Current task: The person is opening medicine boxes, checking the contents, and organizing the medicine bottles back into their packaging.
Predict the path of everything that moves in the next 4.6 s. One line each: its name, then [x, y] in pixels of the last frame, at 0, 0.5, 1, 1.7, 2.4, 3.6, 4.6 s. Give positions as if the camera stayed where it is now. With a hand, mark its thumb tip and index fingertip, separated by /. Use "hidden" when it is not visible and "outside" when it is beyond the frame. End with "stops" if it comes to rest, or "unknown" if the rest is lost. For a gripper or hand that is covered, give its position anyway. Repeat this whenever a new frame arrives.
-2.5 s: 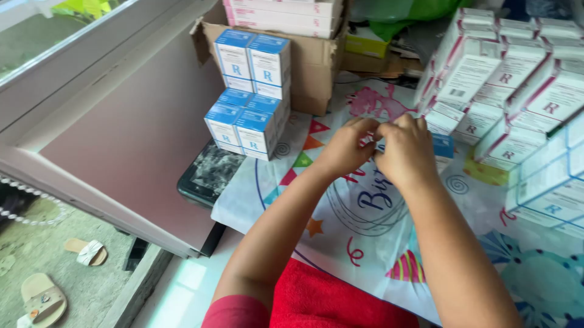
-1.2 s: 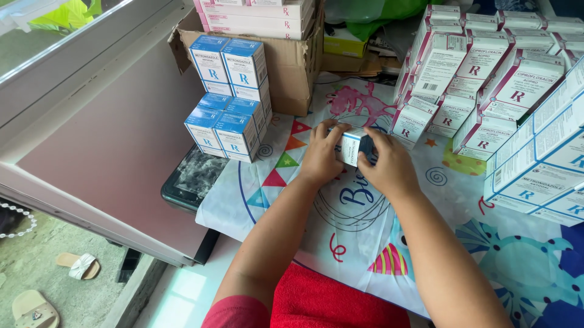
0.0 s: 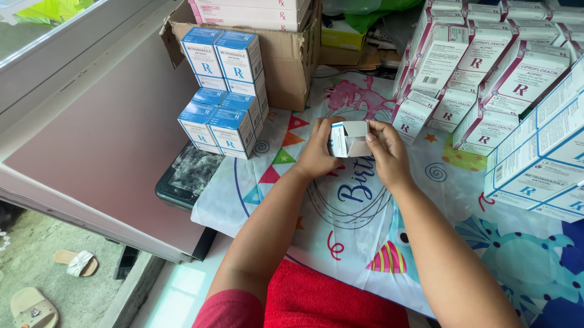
blue and white medicine box: [349, 139] [346, 139] [345, 135] [352, 148] [337, 123] [337, 121] [314, 111]
folded white paper leaflet: hidden hidden [347, 137] hidden hidden hidden [376, 126]
left hand: [341, 159]/[342, 121] [334, 155]/[337, 119] [342, 156]/[334, 116] [344, 167]/[356, 121] [335, 147]/[339, 113] [332, 146]/[339, 116] [329, 128]/[291, 107]
right hand: [370, 135]/[366, 123] [367, 143]/[364, 123] [344, 156]/[358, 132] [352, 159]/[362, 126] [359, 148]/[365, 126] [354, 146]/[361, 128] [373, 139]/[377, 128]

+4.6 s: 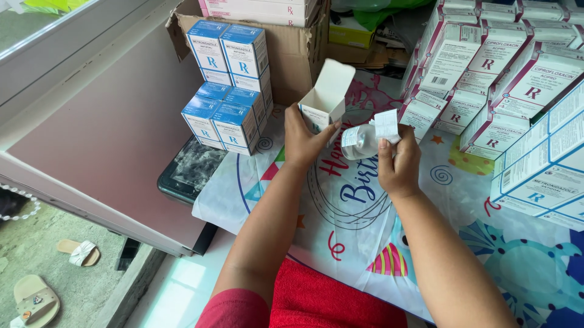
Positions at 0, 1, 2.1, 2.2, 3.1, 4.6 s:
clear medicine bottle: [362, 141] [373, 140] [359, 125] [360, 126] [357, 122] [361, 128]
folded white paper leaflet: [386, 125] [403, 122] [371, 137] [367, 136] [388, 115] [367, 140]
left hand: [337, 126]/[299, 103] [376, 162]/[359, 114] [362, 148]/[341, 108] [364, 150]/[340, 109] [370, 149]/[340, 109] [368, 153]/[340, 124]
right hand: [383, 139]/[387, 127] [403, 133]/[402, 120] [380, 133]/[375, 134] [377, 134]/[375, 133] [402, 125]/[397, 120] [361, 146]/[378, 116]

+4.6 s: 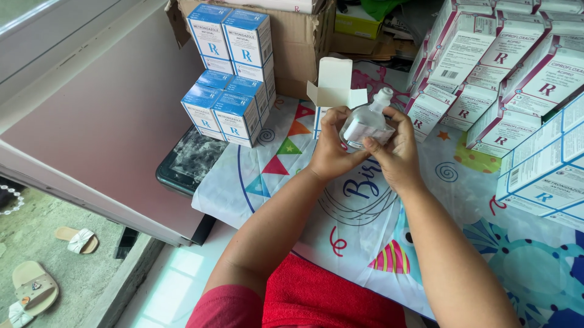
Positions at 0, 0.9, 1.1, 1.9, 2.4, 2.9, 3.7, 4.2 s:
clear medicine bottle: [367, 121] [363, 118] [359, 122] [339, 109] [350, 111] [347, 111] [355, 115] [372, 127]
folded white paper leaflet: [372, 134] [396, 111] [399, 114] [398, 116] [394, 116] [394, 117] [392, 116] [367, 139]
left hand: [373, 147]/[345, 117] [357, 131]/[351, 107] [347, 132]/[355, 109] [308, 104]/[352, 110] [328, 106]/[360, 112] [330, 108]/[359, 114] [340, 112]/[363, 117] [355, 126]/[356, 107]
right hand: [366, 139]/[384, 109] [402, 120]/[402, 114] [413, 118]/[407, 114] [405, 124]/[405, 116] [398, 125]/[402, 115] [396, 126]/[402, 114] [399, 127]/[398, 115] [386, 128]/[393, 108]

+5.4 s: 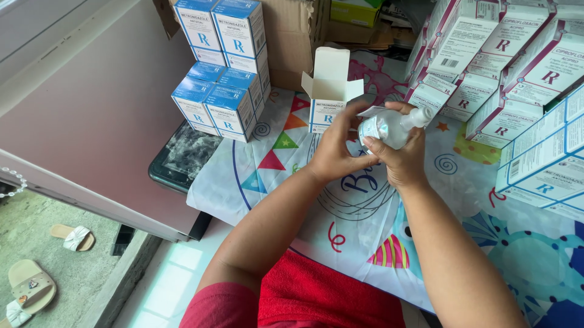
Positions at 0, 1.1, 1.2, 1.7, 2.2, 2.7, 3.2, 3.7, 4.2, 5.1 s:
blue and white medicine box: [328, 103] [328, 103] [328, 103] [328, 103] [332, 101] [357, 121] [357, 111] [353, 109] [357, 113] [367, 135]
clear medicine bottle: [391, 128] [378, 116] [380, 117] [393, 121] [405, 114] [393, 120] [380, 134] [378, 135] [385, 129] [389, 120]
folded white paper leaflet: [372, 113] [367, 111] [370, 113] [381, 118] [391, 112] [381, 109] hidden hidden hidden [369, 125]
left hand: [378, 157]/[365, 105] [368, 143]/[358, 121] [373, 145]/[363, 124] [370, 156]/[363, 130] [348, 129]/[314, 87] [347, 136]/[348, 102] [339, 130]/[352, 105] [342, 124]/[346, 103] [340, 128]/[354, 105] [374, 164]/[369, 119]
right hand: [368, 140]/[391, 106] [376, 133]/[388, 107] [380, 129]/[388, 110] [386, 118]/[395, 110] [390, 117]/[415, 100] [373, 129]/[405, 107] [365, 138]/[383, 120] [361, 143]/[378, 119] [362, 142]/[387, 113] [363, 135]/[394, 106]

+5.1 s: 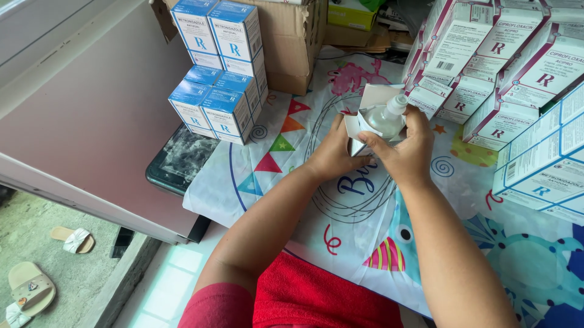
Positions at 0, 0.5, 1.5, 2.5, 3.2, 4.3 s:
clear medicine bottle: [385, 118] [398, 113] [381, 112] [369, 119] [363, 122] hidden
folded white paper leaflet: [365, 124] [379, 113] [364, 115] hidden hidden hidden
left hand: [372, 163]/[365, 118] [372, 159]/[365, 115] [367, 147]/[360, 110] [365, 145]/[358, 115] [361, 137]/[331, 101] [356, 127]/[350, 111]
right hand: [360, 134]/[390, 105] [369, 123]/[400, 105] [397, 126]/[391, 105] [375, 129]/[381, 106] [357, 136]/[381, 102] [377, 122]/[373, 120]

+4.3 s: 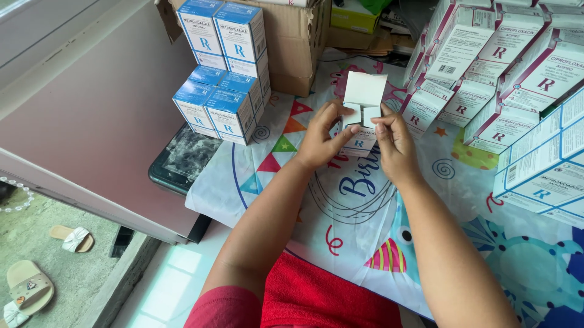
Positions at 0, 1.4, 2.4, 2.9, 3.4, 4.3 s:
blue and white medicine box: [360, 132] [358, 135] [357, 133] [358, 128] [356, 126] [229, 60]
left hand: [357, 129]/[351, 114] [350, 122]/[351, 110] [350, 129]/[348, 105] [353, 139]/[351, 120] [350, 142]/[347, 113] [243, 88]/[215, 42]
right hand: [378, 125]/[373, 123] [385, 125]/[375, 109] [379, 130]/[384, 116] [359, 143]/[368, 120] [354, 147]/[371, 118] [249, 105]/[239, 57]

